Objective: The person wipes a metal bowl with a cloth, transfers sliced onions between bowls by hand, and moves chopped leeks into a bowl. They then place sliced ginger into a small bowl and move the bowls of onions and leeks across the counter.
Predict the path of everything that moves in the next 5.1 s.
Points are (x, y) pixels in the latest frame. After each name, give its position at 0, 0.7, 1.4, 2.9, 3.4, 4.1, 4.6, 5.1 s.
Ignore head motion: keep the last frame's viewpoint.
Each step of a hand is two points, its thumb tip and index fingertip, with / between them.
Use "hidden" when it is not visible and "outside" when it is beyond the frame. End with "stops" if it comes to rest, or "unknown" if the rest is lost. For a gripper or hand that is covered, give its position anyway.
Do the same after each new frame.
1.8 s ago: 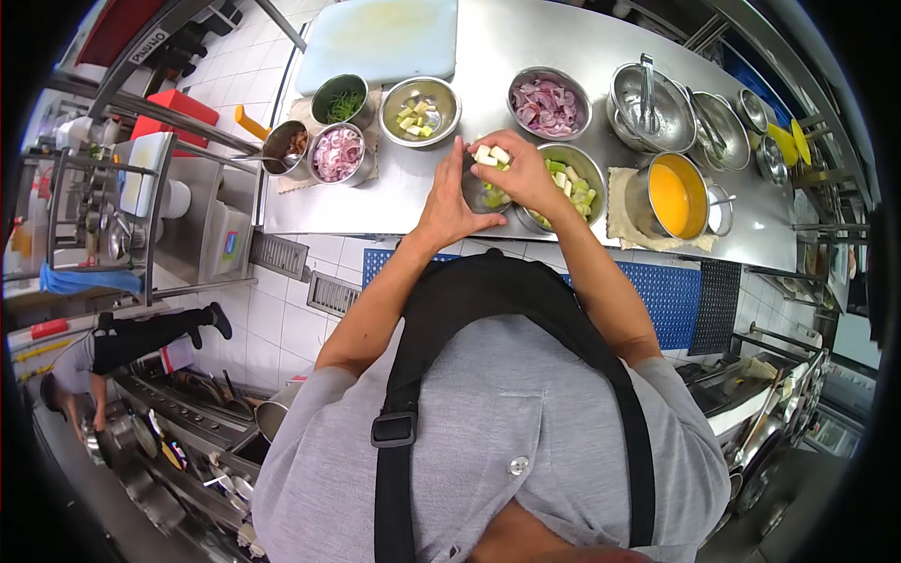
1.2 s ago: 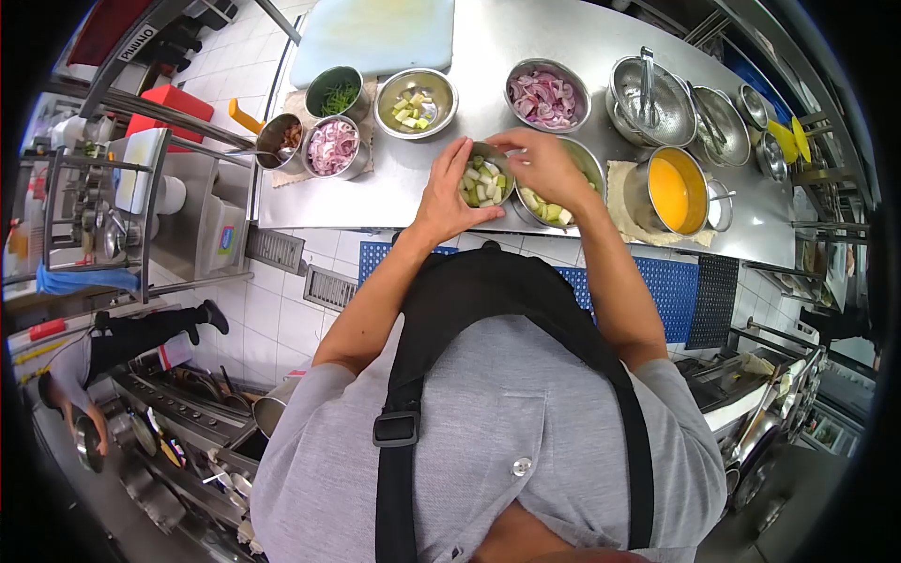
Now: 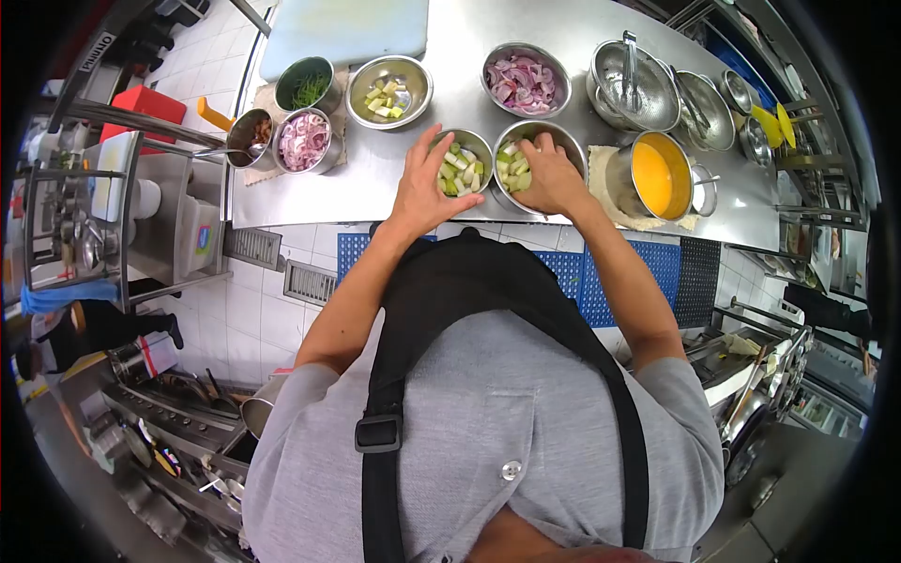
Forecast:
right hand: (518, 193)/(519, 144) (516, 188)/(514, 149) (532, 172)/(527, 143) (501, 144)/(488, 135) (542, 160)/(544, 150) (530, 184)/(525, 139) (524, 175)/(517, 137) (529, 170)/(526, 146)

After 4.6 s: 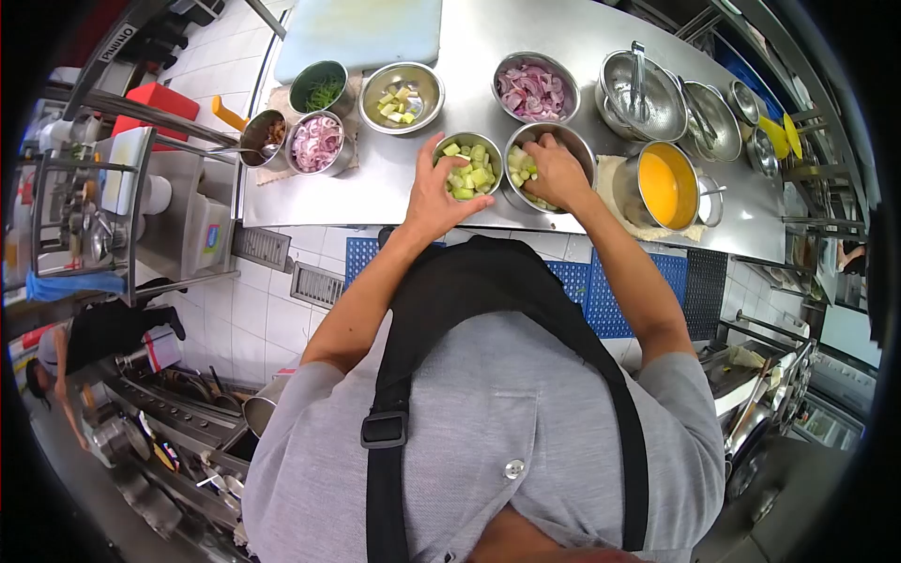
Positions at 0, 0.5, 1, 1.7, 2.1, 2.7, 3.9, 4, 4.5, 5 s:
shallow steel bowl: (401, 97) (401, 97) (401, 97) (401, 97) (401, 97) (401, 97) (441, 97) (446, 107) (450, 136) (455, 143)
left hand: (488, 201)/(463, 160) (489, 199)/(455, 140) (490, 198)/(441, 129) (489, 196)/(469, 151) (489, 194)/(467, 148) (488, 194)/(459, 140) (412, 125)/(413, 133) (415, 134)/(416, 143) (422, 164)/(422, 172) (428, 170)/(429, 173)
right hand: (532, 182)/(526, 145) (537, 177)/(535, 155) (500, 143)/(495, 133) (527, 186)/(520, 157) (529, 188)/(520, 165) (536, 160)/(534, 154) (467, 99)/(451, 74) (464, 105)/(448, 87) (441, 141)/(433, 118) (430, 148)/(431, 129)

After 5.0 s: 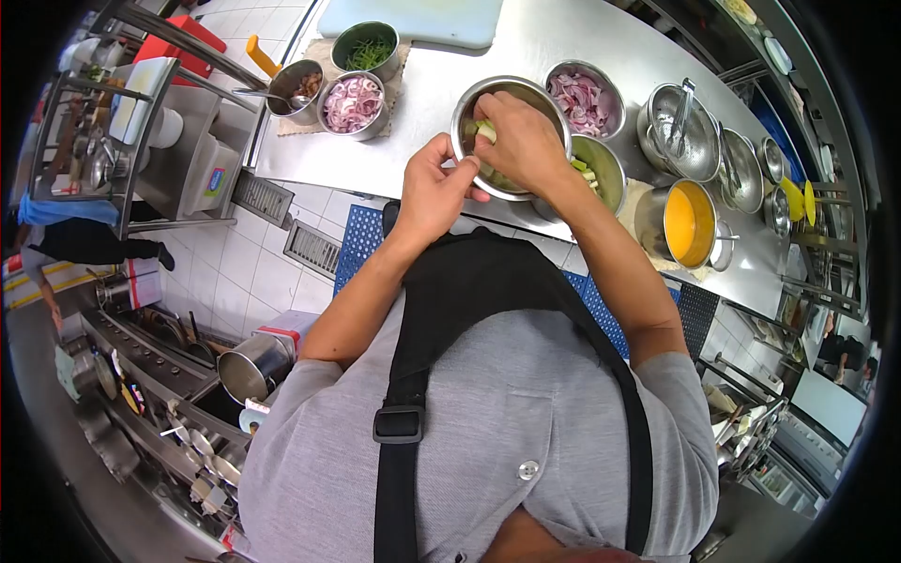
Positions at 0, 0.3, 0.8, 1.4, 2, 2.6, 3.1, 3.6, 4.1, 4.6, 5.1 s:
shallow steel bowl: (511, 138) (499, 136) (485, 138) (492, 142) (436, 123) (472, 125) (475, 128) (437, 117) (475, 123) (484, 131) (495, 144)
left hand: (475, 158)/(476, 161) (463, 157)/(467, 157) (454, 160)/(453, 163) (460, 165)/(457, 172) (414, 154)/(417, 157) (446, 157)/(442, 162) (445, 155)/(445, 159) (415, 152)/(416, 155) (446, 153)/(440, 162) (448, 152)/(441, 164) (460, 155)/(450, 163)
right hand: (481, 136)/(486, 117) (481, 116)/(480, 104) (489, 130)/(486, 119) (483, 159)/(477, 147) (497, 133)/(494, 112) (483, 163)/(471, 147) (484, 166)/(468, 157) (509, 135)/(501, 124) (495, 151)/(482, 127) (513, 179)/(506, 165) (536, 157)/(525, 144)

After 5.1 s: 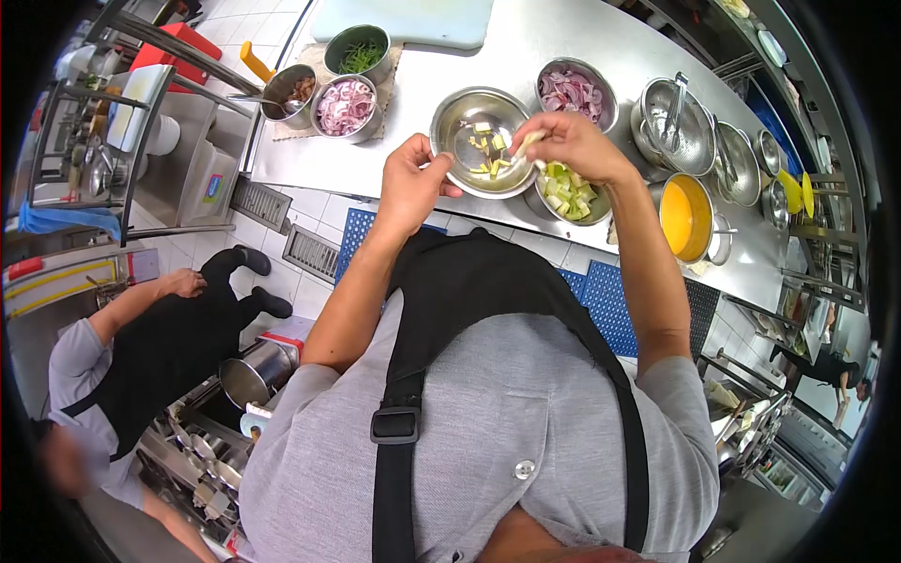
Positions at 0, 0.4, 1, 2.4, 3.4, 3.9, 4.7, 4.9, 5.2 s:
shallow steel bowl: (486, 142) (509, 154) (480, 139) (438, 111) (204, 189) (234, 85) (225, 117) (162, 166) (195, 166)
left hand: (451, 154)/(441, 163) (471, 161)/(461, 171) (445, 152)/(435, 164) (411, 140)/(403, 147) (195, 220)/(198, 227) (196, 232)/(204, 232) (219, 267)/(227, 266) (139, 217)/(155, 202) (181, 190)/(179, 173)
right hand: (527, 154)/(516, 142) (502, 139)/(502, 131) (498, 143)/(495, 133) (529, 129)/(521, 113) (222, 204)/(207, 186) (235, 80)/(235, 96) (226, 112)/(233, 121) (170, 176)/(169, 163) (214, 160)/(219, 139)

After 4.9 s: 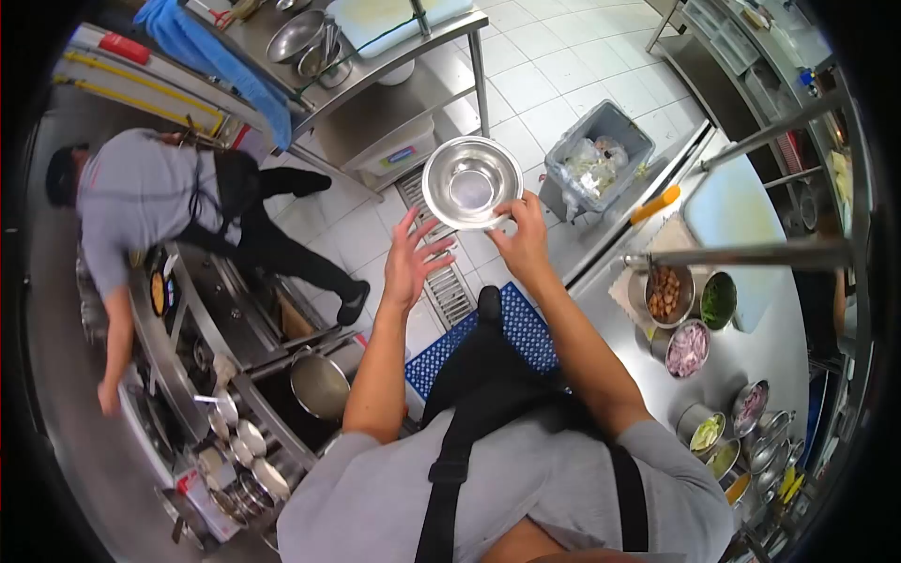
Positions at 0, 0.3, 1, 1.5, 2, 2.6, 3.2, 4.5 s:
small steel cup: (703, 429) (703, 429) (702, 425) (758, 311) (685, 216) (705, 246) (698, 243) (698, 243)
shallow steel bowl: (472, 183) (626, 353) (705, 519) (699, 448) (724, 404) stops
wide steel bowl of red onion pieces: (749, 408) (749, 408) (749, 408) (749, 408) (749, 408) (749, 408) (749, 408) (716, 455)
left hand: (399, 225)/(425, 215) (576, 350)/(580, 319) (701, 426)/(694, 423) (757, 314)/(745, 310) (676, 217)/(666, 196) (735, 245)/(735, 218) (724, 437)/(720, 427) (699, 451)/(686, 450)
right hand: (487, 221)/(499, 204) (648, 384)/(658, 358) (692, 529)/(692, 527) (698, 458)/(690, 466) (680, 446)/(673, 442) (703, 487)/(697, 482) (724, 466)/(712, 462) (714, 480)/(712, 482)

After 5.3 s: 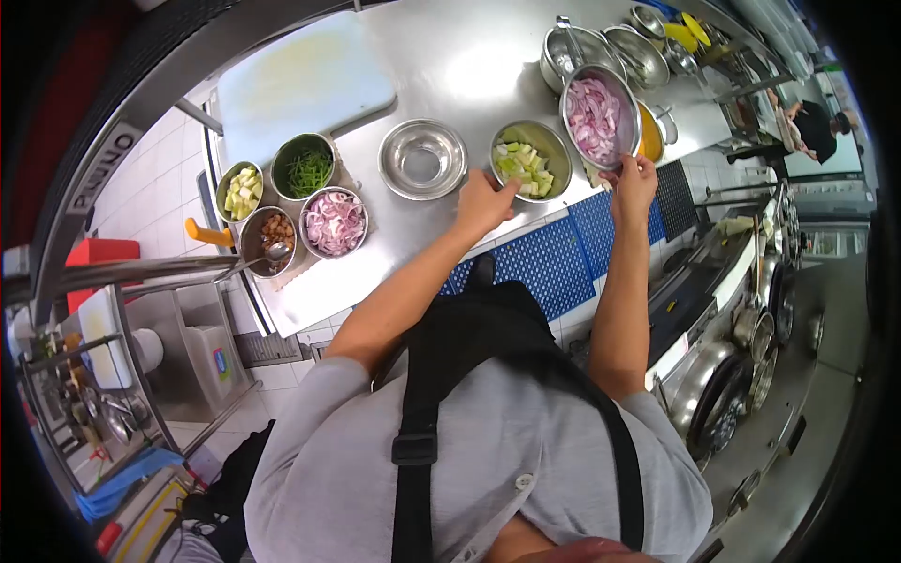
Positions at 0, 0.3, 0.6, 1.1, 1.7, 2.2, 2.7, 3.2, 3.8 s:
large cylindrical steel container: (531, 160) (500, 152) (434, 124) (409, 125) (426, 111) (441, 79) (429, 96) (399, 79) (456, 76)
wide steel bowl of red onion pieces: (600, 118) (611, 128) (527, 153) (530, 152) (530, 152) (530, 152) (530, 152) (530, 152) (519, 154)
left hand: (513, 180)/(503, 184) (474, 175)/(469, 178) (404, 163)/(399, 173) (396, 174)/(393, 172) (456, 195)/(382, 155) (434, 154)/(380, 131) (399, 131)/(394, 130) (378, 117)/(375, 117) (392, 144)/(392, 137)
right hand: (626, 151)/(626, 153) (639, 163)/(642, 164) (563, 167)/(567, 162) (453, 141)/(453, 89) (463, 132)/(477, 86) (471, 105)/(472, 85) (436, 106)/(434, 100) (456, 141)/(454, 130) (557, 174)/(559, 168)

